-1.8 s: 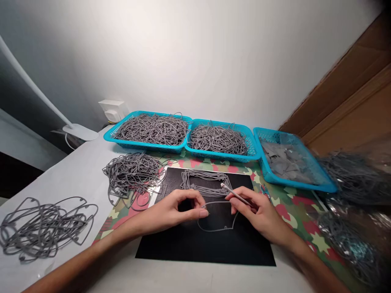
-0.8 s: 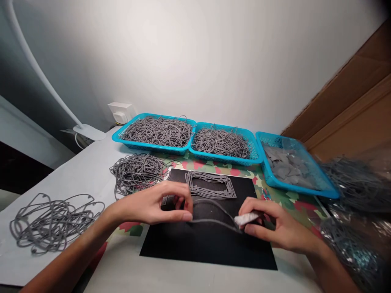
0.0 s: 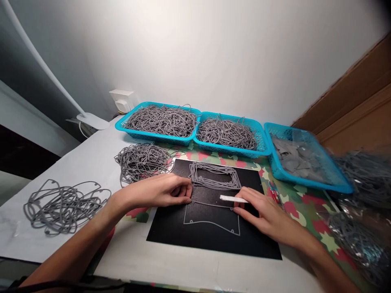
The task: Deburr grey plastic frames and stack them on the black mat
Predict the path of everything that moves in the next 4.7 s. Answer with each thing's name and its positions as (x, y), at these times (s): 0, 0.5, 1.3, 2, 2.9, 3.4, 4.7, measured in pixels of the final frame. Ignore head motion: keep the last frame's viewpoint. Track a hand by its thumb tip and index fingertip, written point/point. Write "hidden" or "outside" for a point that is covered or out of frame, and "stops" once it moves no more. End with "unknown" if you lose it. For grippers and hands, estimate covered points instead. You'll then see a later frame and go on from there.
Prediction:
white deburring tool: (234, 199) (252, 192) (237, 229) (245, 174) (248, 179) (247, 180) (246, 200)
grey plastic frame: (212, 216) (215, 209) (210, 240) (217, 175) hidden hidden hidden
grey plastic frame: hidden hidden hidden hidden (169, 184) (223, 221) (203, 214)
left hand: (193, 202)/(186, 204) (190, 197)/(186, 198) (191, 218)/(187, 217) (198, 163)/(195, 166) (165, 194)/(161, 201) (233, 225)/(227, 227) (167, 202)/(175, 199)
right hand: (235, 206)/(239, 212) (243, 199)/(245, 202) (240, 225)/(245, 232) (238, 172)/(239, 173) (248, 178)/(245, 179) (250, 179)/(244, 179) (238, 206)/(234, 204)

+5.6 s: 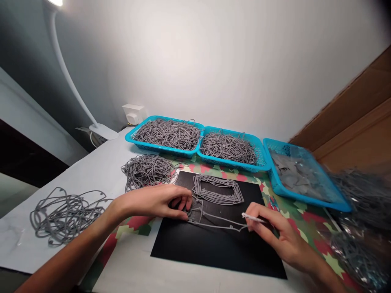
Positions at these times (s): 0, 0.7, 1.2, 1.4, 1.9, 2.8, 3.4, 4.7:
white deburring tool: (254, 218) (282, 212) (260, 217) (262, 242) (256, 263) (237, 228) (244, 218) (253, 226)
grey plastic frame: (219, 221) (236, 222) (230, 221) (228, 230) (227, 246) (220, 257) (217, 231) (215, 239)
grey plastic frame: (194, 212) (185, 216) (168, 198) (164, 191) stops
left hand: (188, 219)/(186, 213) (158, 208)/(157, 205) (149, 176)/(146, 173) (189, 202)/(189, 197) (206, 239)/(205, 233) (209, 219)/(204, 218) (207, 201)/(201, 214) (193, 244)/(195, 242)
right hand: (250, 220)/(253, 233) (264, 213)/(271, 229) (252, 220)/(257, 233) (251, 244)/(255, 249) (246, 271)/(247, 275) (233, 253)/(232, 237) (241, 220)/(235, 214) (246, 235)/(238, 217)

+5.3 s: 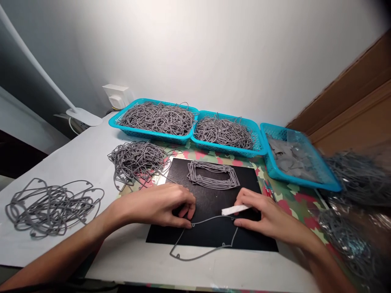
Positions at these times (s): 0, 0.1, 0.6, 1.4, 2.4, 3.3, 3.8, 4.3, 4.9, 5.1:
white deburring tool: (236, 209) (237, 214) (242, 191) (251, 192) (245, 200) (246, 228) (229, 225) (233, 225) (224, 221) (222, 226)
grey plastic frame: (206, 238) (206, 238) (212, 218) (215, 177) hidden hidden hidden hidden hidden hidden
grey plastic frame: (156, 177) (156, 177) (156, 177) hidden (169, 194) (202, 208) (200, 206) (200, 204) (197, 206) (195, 208)
left hand: (190, 229)/(185, 223) (189, 228)/(186, 226) (201, 202)/(191, 199) (198, 169)/(192, 176) (183, 190)/(175, 188) (220, 212)/(214, 212) (193, 203)/(185, 194) (189, 190)/(187, 188) (190, 184)/(183, 189) (192, 189)/(186, 194)
right hand: (234, 219)/(238, 217) (234, 218)/(238, 221) (241, 192)/(239, 193) (238, 175)/(237, 174) (242, 175)/(237, 176) (228, 200)/(229, 203) (221, 205)/(223, 208) (223, 204)/(227, 208) (216, 207)/(219, 202) (220, 205)/(218, 210)

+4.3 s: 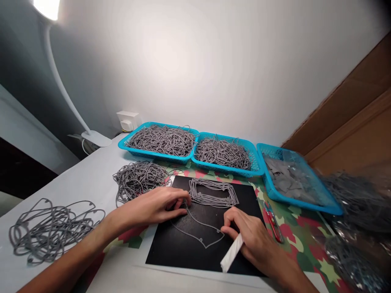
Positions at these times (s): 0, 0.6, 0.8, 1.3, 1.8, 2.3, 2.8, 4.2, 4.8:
white deburring tool: (232, 252) (224, 248) (222, 254) (239, 240) (257, 260) (227, 239) (228, 235) (229, 231) (233, 226)
grey plastic frame: (199, 228) (196, 229) (195, 232) (203, 220) (198, 253) (202, 255) (206, 244) (201, 222) (203, 220)
left hand: (189, 211)/(187, 209) (190, 206)/(183, 210) (191, 211)/(186, 216) (193, 215)/(194, 214) (188, 246)/(185, 235) (191, 237)/(186, 236) (193, 214)/(194, 218) (190, 209)/(186, 214) (190, 208)/(188, 207)
right hand: (222, 228)/(227, 233) (215, 231)/(218, 225) (219, 228)/(217, 235) (237, 218)/(231, 217) (236, 223)/(230, 220) (233, 224)/(228, 233) (241, 226)/(231, 233) (227, 215)/(221, 212) (232, 212)/(223, 206)

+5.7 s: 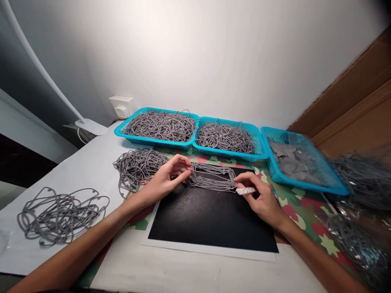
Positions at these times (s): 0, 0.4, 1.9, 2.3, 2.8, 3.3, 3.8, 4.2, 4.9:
white deburring tool: (246, 190) (244, 180) (235, 187) (234, 187) (232, 193) (237, 192) (224, 224) (223, 230) (237, 205)
grey plastic frame: hidden hidden hidden (168, 157) (139, 141) (212, 229) (211, 233) (209, 234) (216, 204)
left hand: (194, 172)/(190, 168) (193, 167)/(192, 169) (173, 161)/(173, 162) (170, 155)/(171, 157) (133, 138)/(130, 139) (218, 221)/(220, 215) (206, 235)/(198, 217) (205, 228)/(199, 227) (206, 200)/(201, 203)
right hand: (239, 184)/(235, 184) (241, 179)/(236, 182) (239, 187)/(231, 181) (239, 188)/(231, 183) (236, 192)/(230, 184) (238, 190)/(232, 185) (227, 216)/(225, 222) (229, 224)/(225, 229) (241, 203)/(232, 201)

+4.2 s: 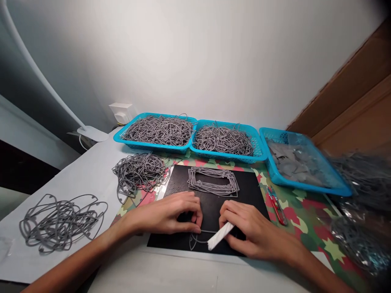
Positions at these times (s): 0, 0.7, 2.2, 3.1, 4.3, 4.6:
white deburring tool: (221, 235) (234, 209) (246, 211) (224, 211) (232, 198) (232, 200)
grey plastic frame: (206, 239) (213, 208) (215, 205) (203, 225) (206, 206) (207, 209)
left hand: (202, 233)/(197, 232) (201, 204)/(198, 207) (193, 199)/(191, 203) (192, 211)/(183, 210) (190, 193)/(185, 204) (189, 194)/(182, 203)
right hand: (227, 229)/(223, 234) (238, 207)/(229, 205) (250, 209)/(241, 203) (228, 214)/(229, 219) (236, 200)/(231, 203) (234, 200)/(229, 204)

